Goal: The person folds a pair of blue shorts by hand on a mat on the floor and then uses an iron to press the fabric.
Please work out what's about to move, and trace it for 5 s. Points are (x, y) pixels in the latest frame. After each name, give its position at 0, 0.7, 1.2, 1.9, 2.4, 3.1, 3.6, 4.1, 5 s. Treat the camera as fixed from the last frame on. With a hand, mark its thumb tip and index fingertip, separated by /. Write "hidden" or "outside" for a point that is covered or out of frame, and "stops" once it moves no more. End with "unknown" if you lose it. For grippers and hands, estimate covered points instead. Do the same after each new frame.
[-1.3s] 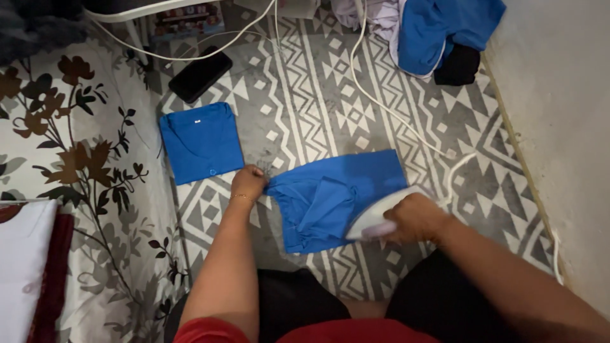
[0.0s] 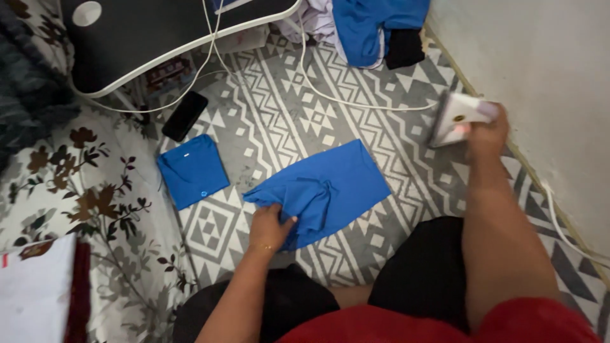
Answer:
white and purple clothes iron: (461, 120) (479, 122) stops
left hand: (295, 218)/(280, 206) (338, 153)/(339, 157) (284, 239)/(279, 220) (288, 249)/(283, 232) (289, 246)/(293, 239) (258, 207)/(241, 196) (250, 199)/(246, 193) (254, 193)/(252, 187) (308, 203)/(284, 175)
right hand: (471, 120)/(479, 105) (483, 162)/(492, 161) (390, 196)/(393, 194) (382, 196)/(379, 192) (388, 188)/(386, 188) (355, 162)/(355, 154) (346, 155)/(349, 148) (351, 147)/(354, 143) (310, 189)/(317, 165)

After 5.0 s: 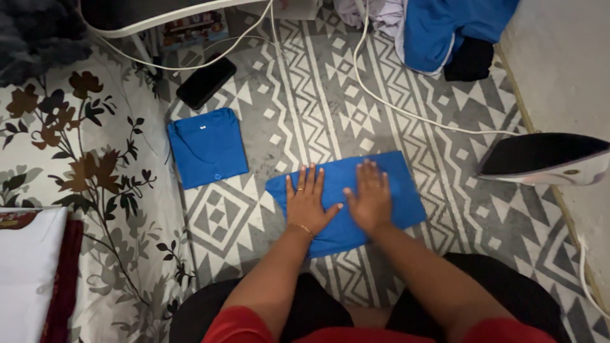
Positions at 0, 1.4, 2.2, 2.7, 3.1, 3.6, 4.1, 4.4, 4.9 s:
blue shorts: (345, 201) (341, 207) (325, 208) (331, 207) (337, 210) stops
white and purple clothes iron: (545, 159) (433, 185) (347, 210) (381, 200) (340, 210) (391, 201) (355, 221) (389, 221) (365, 229)
left hand: (340, 205)/(320, 168) (284, 229)/(275, 231) (277, 225)/(276, 221) (276, 229)/(274, 225) (285, 223)/(275, 224) (283, 226)/(278, 220) (283, 224)/(275, 224) (282, 224)/(277, 217) (284, 224)/(279, 217)
right hand: (345, 189)/(358, 165) (445, 190)/(458, 184) (338, 223)/(357, 208) (380, 209)/(397, 193) (332, 227)/(349, 211) (389, 210)/(408, 195) (350, 241)/(366, 224) (384, 235)/(400, 218) (363, 251)/(376, 231)

